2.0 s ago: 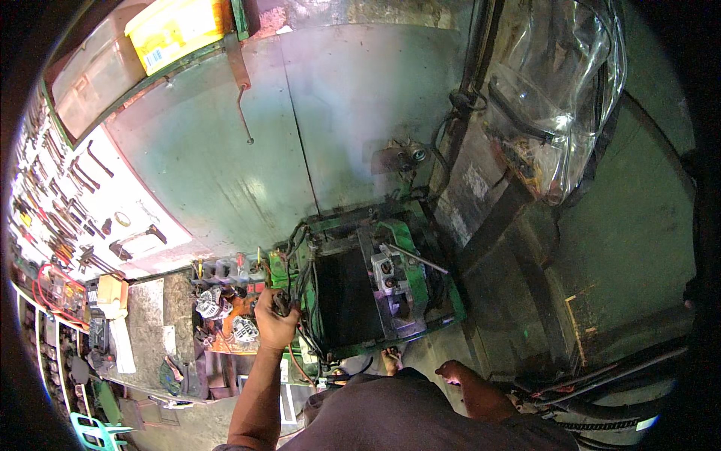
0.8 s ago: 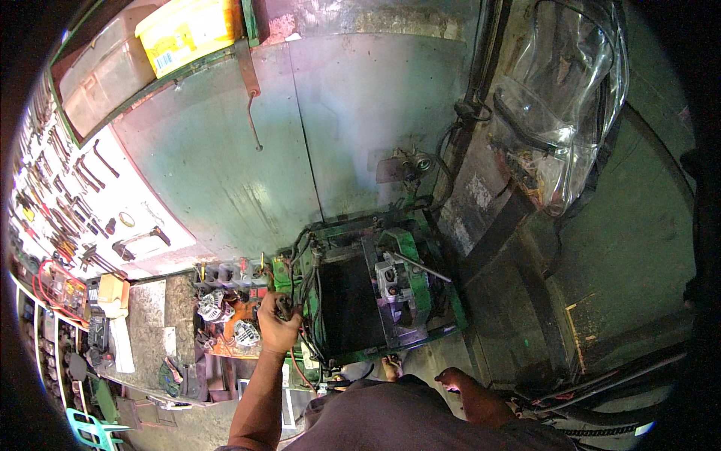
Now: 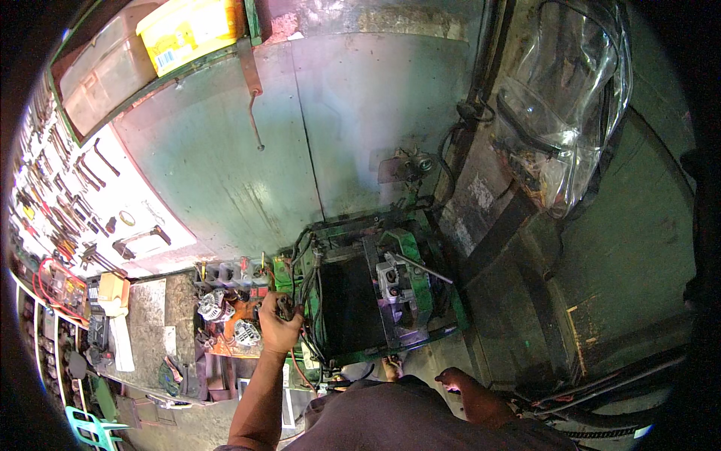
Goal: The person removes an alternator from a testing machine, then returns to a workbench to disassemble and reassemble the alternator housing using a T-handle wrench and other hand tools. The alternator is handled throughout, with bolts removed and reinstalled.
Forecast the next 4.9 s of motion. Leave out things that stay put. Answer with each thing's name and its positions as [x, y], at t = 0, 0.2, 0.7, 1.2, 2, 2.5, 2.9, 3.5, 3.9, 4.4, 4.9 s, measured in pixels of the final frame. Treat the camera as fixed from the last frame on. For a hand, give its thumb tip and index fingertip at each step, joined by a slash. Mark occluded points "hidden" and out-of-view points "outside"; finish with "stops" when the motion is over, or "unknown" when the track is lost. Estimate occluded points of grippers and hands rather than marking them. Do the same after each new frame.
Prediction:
black cable clamp: [285, 306] [284, 306] [285, 306] [275, 241] [265, 160] stops
metal vise screw handle: [424, 267] [424, 267] [424, 267] [424, 267] [424, 267] [435, 282] [423, 284] [408, 288] [399, 289] [395, 289] [391, 295]
left hand: [299, 308]/[287, 302] [298, 308]/[287, 302] [297, 308]/[286, 302] [289, 238]/[286, 235] [282, 155]/[274, 166] [428, 306]/[430, 276] [424, 288]/[425, 279] [419, 275]/[411, 264] [411, 282]/[404, 263] [417, 278]/[409, 261] [419, 279]/[409, 262]
right hand: [433, 382]/[440, 382] [432, 377]/[441, 383] [433, 383]/[441, 381] [443, 386]/[441, 379] [438, 398]/[440, 401] [403, 217]/[411, 216] [365, 231]/[370, 232] [418, 253]/[415, 247] [423, 307]/[423, 302] [406, 283]/[401, 284] [413, 272]/[405, 275]

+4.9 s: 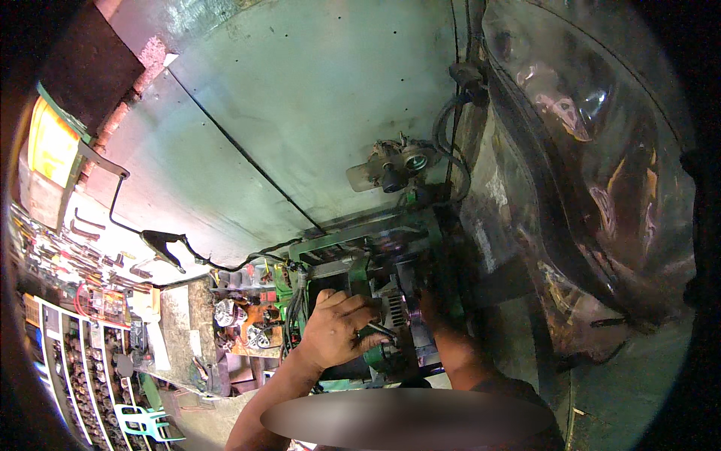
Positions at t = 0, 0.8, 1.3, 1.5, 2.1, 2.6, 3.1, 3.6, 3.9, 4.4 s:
silver alternator: [397, 311] [396, 313] [396, 306] [407, 308] [414, 388] outside outside outside outside outside
metal vise screw handle: [377, 328] [379, 285] [381, 317] [370, 297] hidden hidden hidden hidden hidden hidden
left hand: [385, 342]/[376, 318] [381, 316]/[363, 293] [374, 342]/[334, 334] [295, 391]/[282, 397] outside outside outside outside outside outside
right hand: [424, 280]/[416, 280] [421, 300]/[420, 288] [414, 285]/[412, 277] [431, 285]/[439, 277] [356, 328]/[377, 293] [194, 436]/[202, 419] outside outside outside outside

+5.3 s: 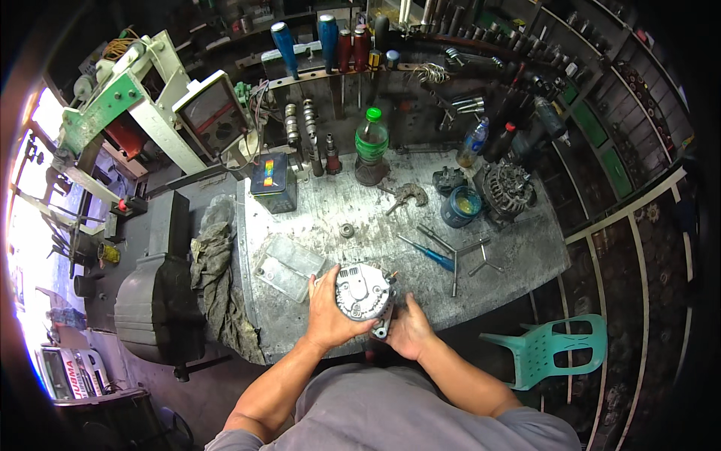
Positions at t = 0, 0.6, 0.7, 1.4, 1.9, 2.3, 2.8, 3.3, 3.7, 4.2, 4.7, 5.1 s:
dirty gray rag: [222, 288] [222, 288] [222, 288] [229, 318] [219, 320] [228, 306] stops
left hand: [373, 324]/[335, 268] [285, 328]/[261, 297] [263, 328]/[241, 304] [263, 372]/[233, 342] [219, 314]/[226, 310] [237, 311]/[205, 279] [322, 338]/[310, 312] [370, 341]/[345, 312] [359, 343]/[344, 313] [367, 328]/[353, 274] [369, 326]/[336, 280] [310, 349]/[291, 332]
right hand: [407, 292]/[378, 300] [410, 349]/[406, 351] [398, 357]/[396, 359] [257, 320]/[248, 328] [219, 349]/[208, 327] [321, 365]/[322, 347] [401, 344]/[400, 331] [431, 336]/[426, 324] [415, 334]/[411, 321] [444, 305]/[446, 291] [453, 261]/[458, 255] [490, 262]/[485, 253]

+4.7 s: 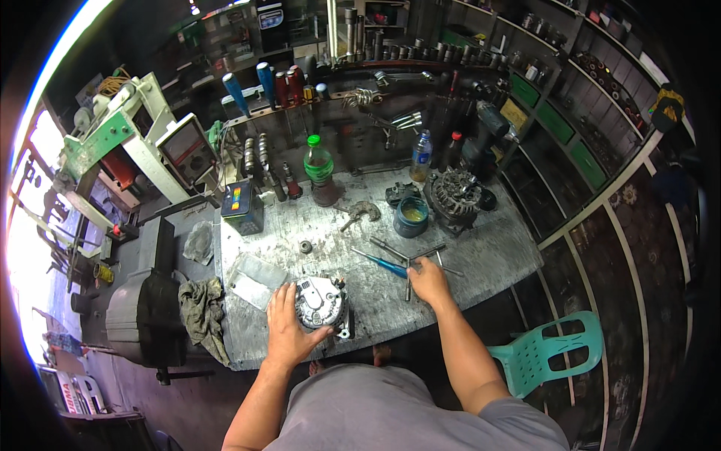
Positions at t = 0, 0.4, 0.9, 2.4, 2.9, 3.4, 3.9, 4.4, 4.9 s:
T-handle socket wrench: [400, 255] [400, 255] [400, 255] [403, 318] [397, 315] [392, 322] stops
Y-shaped socket wrench: [443, 267] [443, 266] [458, 272] [445, 274] stops
left hand: [325, 330]/[291, 287] [273, 353]/[255, 336] [311, 335]/[283, 305] [336, 333]/[309, 281] [332, 329]/[309, 278] stops
right hand: [410, 269]/[416, 264] [452, 269]/[448, 261] [456, 277]/[459, 272] [411, 322]/[410, 316] [404, 321]/[401, 316] [391, 327]/[383, 318] stops

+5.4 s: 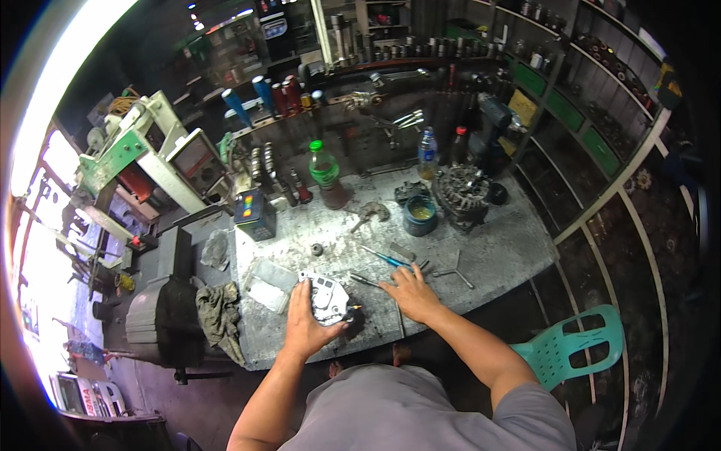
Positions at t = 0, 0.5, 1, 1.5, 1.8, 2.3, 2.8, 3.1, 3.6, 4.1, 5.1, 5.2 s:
silver alternator: [328, 300] [331, 300] [336, 299] [336, 299] [334, 299] [337, 298] [344, 287] [341, 295] [335, 302] [336, 299] [343, 299] [343, 299]
left hand: [342, 325]/[304, 281] [344, 325]/[307, 279] [348, 322]/[311, 280] [348, 323]/[309, 280] [347, 324]/[308, 280] [351, 319]/[314, 280] [357, 311]/[320, 272] [355, 317]/[317, 277] [325, 345]/[284, 312] [340, 322]/[305, 292] [288, 361]/[264, 344] [287, 361]/[263, 344]
right hand: [397, 292]/[384, 283] [360, 306]/[359, 302] [369, 308]/[363, 301] [368, 304]/[362, 300] [365, 304]/[362, 303] [373, 301]/[370, 301] [375, 296]/[372, 291] [376, 300]/[373, 302] [371, 301]/[368, 300] [373, 303]/[371, 299] [384, 302]/[385, 301] [383, 297]/[384, 297]

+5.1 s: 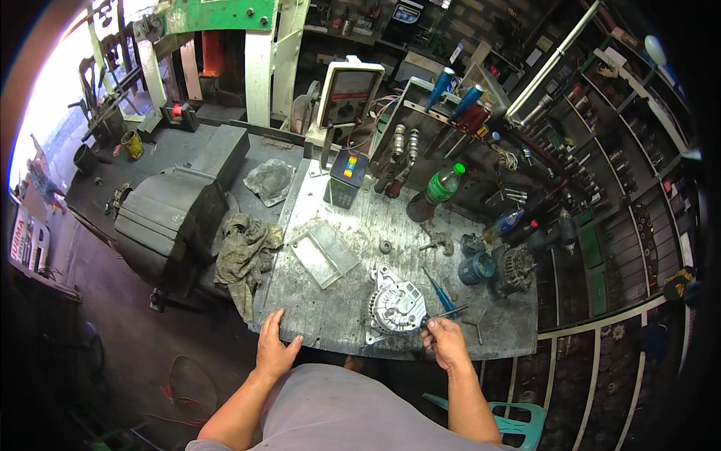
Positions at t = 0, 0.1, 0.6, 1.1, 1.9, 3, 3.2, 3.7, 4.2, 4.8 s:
Y-shaped socket wrench: [478, 325] [478, 325] [478, 325] [478, 325] [478, 325] [487, 316] [452, 317] [414, 311] [414, 303] [414, 294]
left hand: [301, 338]/[282, 309] [299, 337]/[281, 309] [346, 327]/[336, 291] [383, 328]/[373, 286] [379, 333]/[374, 279] [385, 334]/[378, 281] [395, 333]/[393, 280] [403, 330]/[401, 281] [405, 327]/[402, 280] [405, 321]/[401, 278]
right hand: [426, 325]/[424, 324] [430, 321]/[427, 321] [429, 321]/[426, 319] [421, 324]/[420, 318] [401, 317]/[395, 321] [481, 320]/[483, 312] [462, 322]/[461, 310] [425, 322]/[423, 313] [421, 313]/[421, 309] [425, 312]/[423, 305]

